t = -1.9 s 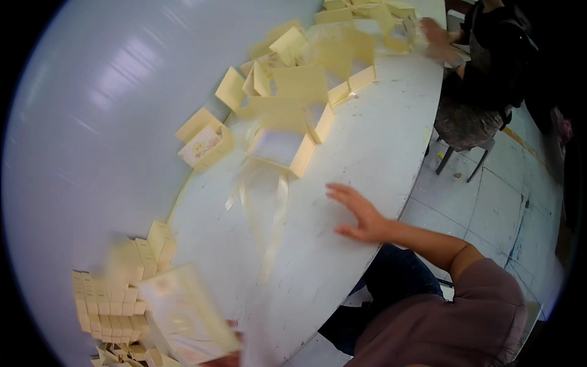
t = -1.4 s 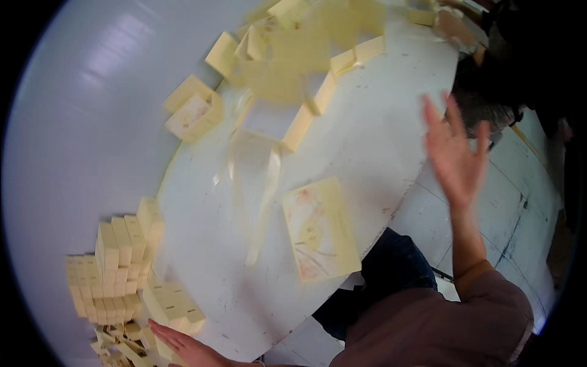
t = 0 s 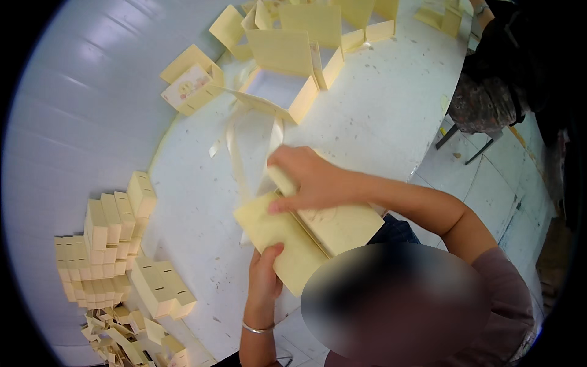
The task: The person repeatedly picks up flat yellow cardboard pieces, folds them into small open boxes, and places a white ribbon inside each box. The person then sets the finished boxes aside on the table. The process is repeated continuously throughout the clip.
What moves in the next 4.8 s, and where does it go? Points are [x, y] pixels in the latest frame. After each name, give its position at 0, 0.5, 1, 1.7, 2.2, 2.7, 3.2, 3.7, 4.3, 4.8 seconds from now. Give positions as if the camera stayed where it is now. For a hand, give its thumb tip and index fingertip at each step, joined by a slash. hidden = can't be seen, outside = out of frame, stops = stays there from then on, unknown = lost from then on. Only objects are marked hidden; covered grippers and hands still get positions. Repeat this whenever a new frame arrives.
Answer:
yellow cardboard gift box: [316, 225] [327, 207] [325, 204] [325, 203] [323, 213] [321, 209] [325, 205] [316, 205] stops
white satin ribbon: hidden [325, 207] [315, 214] [502, 62] [400, 145] [396, 140] [396, 140] [319, 194] [356, 144] [337, 151]
left hand: [278, 246]/[278, 227] [283, 256]/[283, 237] [254, 254]/[211, 229] [283, 235]/[225, 211] [277, 257]/[250, 226] [273, 255]/[255, 226] [262, 251]/[258, 229] [263, 239]/[259, 241] [240, 275]/[241, 278] [248, 283]/[241, 274]
right hand: [281, 191]/[276, 171] [330, 142]/[328, 134] [306, 189]/[307, 184] [497, 136]/[493, 131] [301, 204]/[306, 206] [301, 210]/[298, 212] [295, 216]/[294, 216] [351, 180]/[314, 188] [421, 60]/[400, 50] [398, 82]/[379, 85]

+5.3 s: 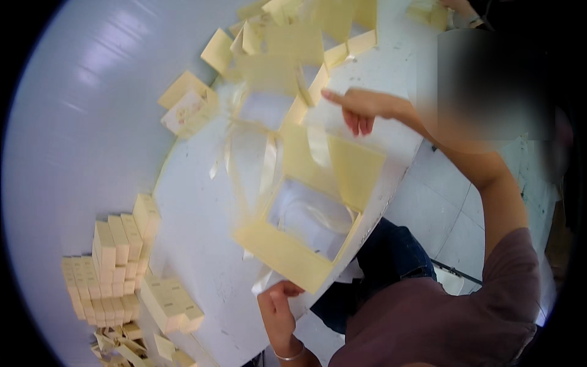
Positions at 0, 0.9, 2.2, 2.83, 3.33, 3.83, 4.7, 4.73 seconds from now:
yellow cardboard gift box: [312, 213] [305, 211] [306, 202] [263, 138] [273, 91] stops
yellow cardboard gift box: [185, 304] [185, 304] [185, 304] [185, 304] [185, 304] [181, 269] [301, 229] [301, 229]
white satin ribbon: [319, 161] [348, 159] [273, 262] [242, 231] [237, 161] stops
left hand: [274, 286]/[297, 285] [279, 272]/[283, 258] [273, 298]/[272, 298] [227, 283]/[227, 284] [168, 298]/[143, 304] [174, 308]/[187, 282] [312, 221]/[276, 187] [309, 224]/[275, 189]
right hand: [322, 90]/[353, 126] [329, 223]/[328, 223] [341, 257]/[337, 242] [289, 178]/[298, 161] [323, 135]/[307, 114] [323, 234]/[303, 193] [329, 273]/[313, 222] [330, 274]/[311, 226]

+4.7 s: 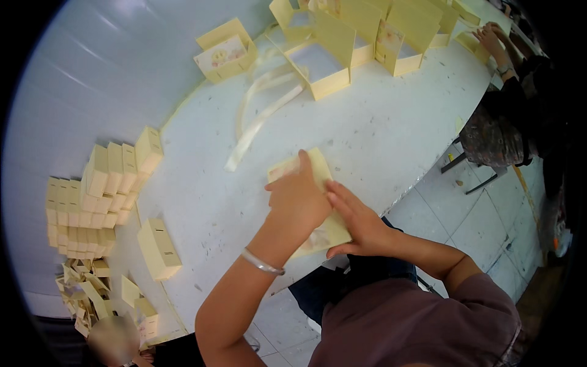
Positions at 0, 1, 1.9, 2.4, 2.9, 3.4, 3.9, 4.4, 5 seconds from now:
yellow cardboard gift box: [310, 199] [332, 184] [336, 182] [336, 182] [336, 182] [330, 183] [337, 183] [329, 188] [329, 187]
white satin ribbon: hidden [332, 183] [315, 169] [305, 154] [348, 168] [495, 162] [392, 197] [377, 219] [375, 218]
left hand: [321, 195]/[295, 151] [286, 234]/[286, 212] [218, 244]/[212, 212] [331, 176]/[307, 139] [293, 176]/[288, 153] [292, 209]/[252, 183] [292, 224]/[289, 202] [281, 233]/[281, 212] [271, 228]/[275, 210]
right hand: [328, 251]/[327, 196] [403, 146]/[382, 144] [340, 196]/[336, 193] [341, 150]/[351, 147] [370, 123]/[349, 117] [556, 169]/[552, 167] [329, 173]/[327, 176] [318, 190]/[319, 191] [316, 190]/[314, 191]

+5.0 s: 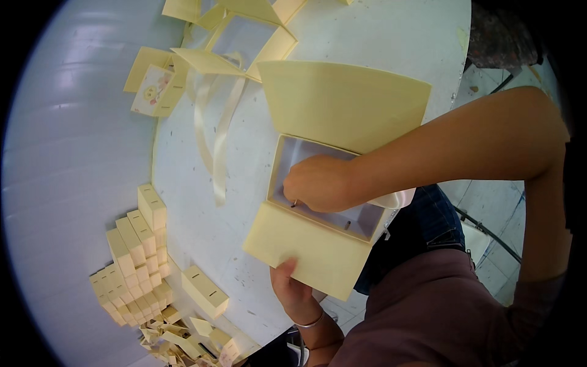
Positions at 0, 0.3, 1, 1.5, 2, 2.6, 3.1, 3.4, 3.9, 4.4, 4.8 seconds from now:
yellow cardboard gift box: [327, 186] [327, 183] [293, 179] [293, 179] [293, 179] [283, 197] [282, 196] [282, 199] [274, 190] [285, 183] [352, 86]
white satin ribbon: [396, 199] [400, 189] [366, 73] [360, 79] [361, 179] [277, 186] [276, 181] [279, 180] [277, 180] [261, 247] [289, 206]
left hand: [280, 262]/[280, 234] [283, 235]/[284, 218] [256, 221]/[253, 220] [253, 266]/[251, 266] [260, 281]/[246, 263] [287, 272]/[280, 245] [281, 272]/[278, 246] [261, 278]/[265, 247] [296, 240]/[284, 233] [262, 288]/[262, 286] [272, 265]/[273, 263]
right hand: [313, 196]/[312, 198] [306, 201]/[290, 195] [499, 53]/outside unknown

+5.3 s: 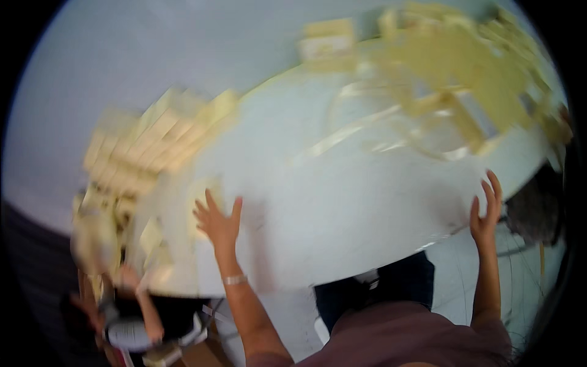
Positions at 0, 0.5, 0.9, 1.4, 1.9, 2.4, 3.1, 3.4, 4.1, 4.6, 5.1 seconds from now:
yellow cardboard gift box: [205, 206] [223, 204] [354, 210] [351, 221] [340, 209] [382, 201] [394, 206] stops
white satin ribbon: hidden hidden hidden hidden hidden [378, 198] [390, 219] [466, 190] [529, 259] [483, 182] [497, 167]
left hand: [241, 202]/[207, 193] [224, 224]/[229, 210] [334, 223]/[307, 193] [354, 217]/[336, 170] [298, 195]/[305, 181] [327, 237]/[328, 214] [336, 223]/[292, 188] [411, 194]/[412, 162] [479, 275]/[486, 256] [448, 260]/[453, 240] [447, 239]/[444, 208]
right hand: [478, 194]/[481, 176] [395, 230]/[391, 207] [372, 248]/[377, 206] [347, 259]/[360, 220] [351, 250]/[361, 214] [442, 189]/[433, 181] [376, 191]/[383, 190] [475, 158]/[456, 164] unknown

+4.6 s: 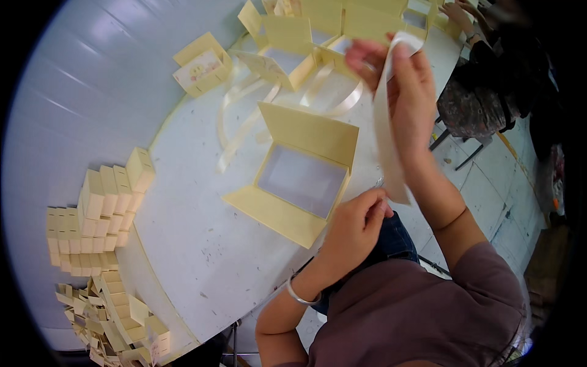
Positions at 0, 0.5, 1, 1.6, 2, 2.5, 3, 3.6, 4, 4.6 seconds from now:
yellow cardboard gift box: [301, 176] [301, 176] [301, 176] [301, 176] [301, 176] [299, 180] [300, 171] [295, 176] [275, 171] [275, 171]
white satin ribbon: [385, 110] [399, 88] [386, 103] [330, 133] [286, 125] [314, 126] [320, 122] [332, 128] [404, 103] [344, 91]
left hand: [388, 206]/[386, 183] [367, 187]/[353, 157] [386, 161]/[379, 152] [302, 164]/[331, 149] [243, 158]/[270, 149] [263, 223]/[211, 195] [257, 215]/[205, 194] [278, 210]/[271, 204] [263, 182]/[260, 179] [198, 240]/[203, 244]
right hand: [411, 44]/[391, 34] [433, 20]/[413, 10] [428, 37]/[400, 20] [343, 208]/[326, 204] [298, 190]/[291, 188] [300, 187]/[298, 185] [283, 193]/[283, 193] [291, 188]/[285, 187] [503, 81]/[488, 77] outside

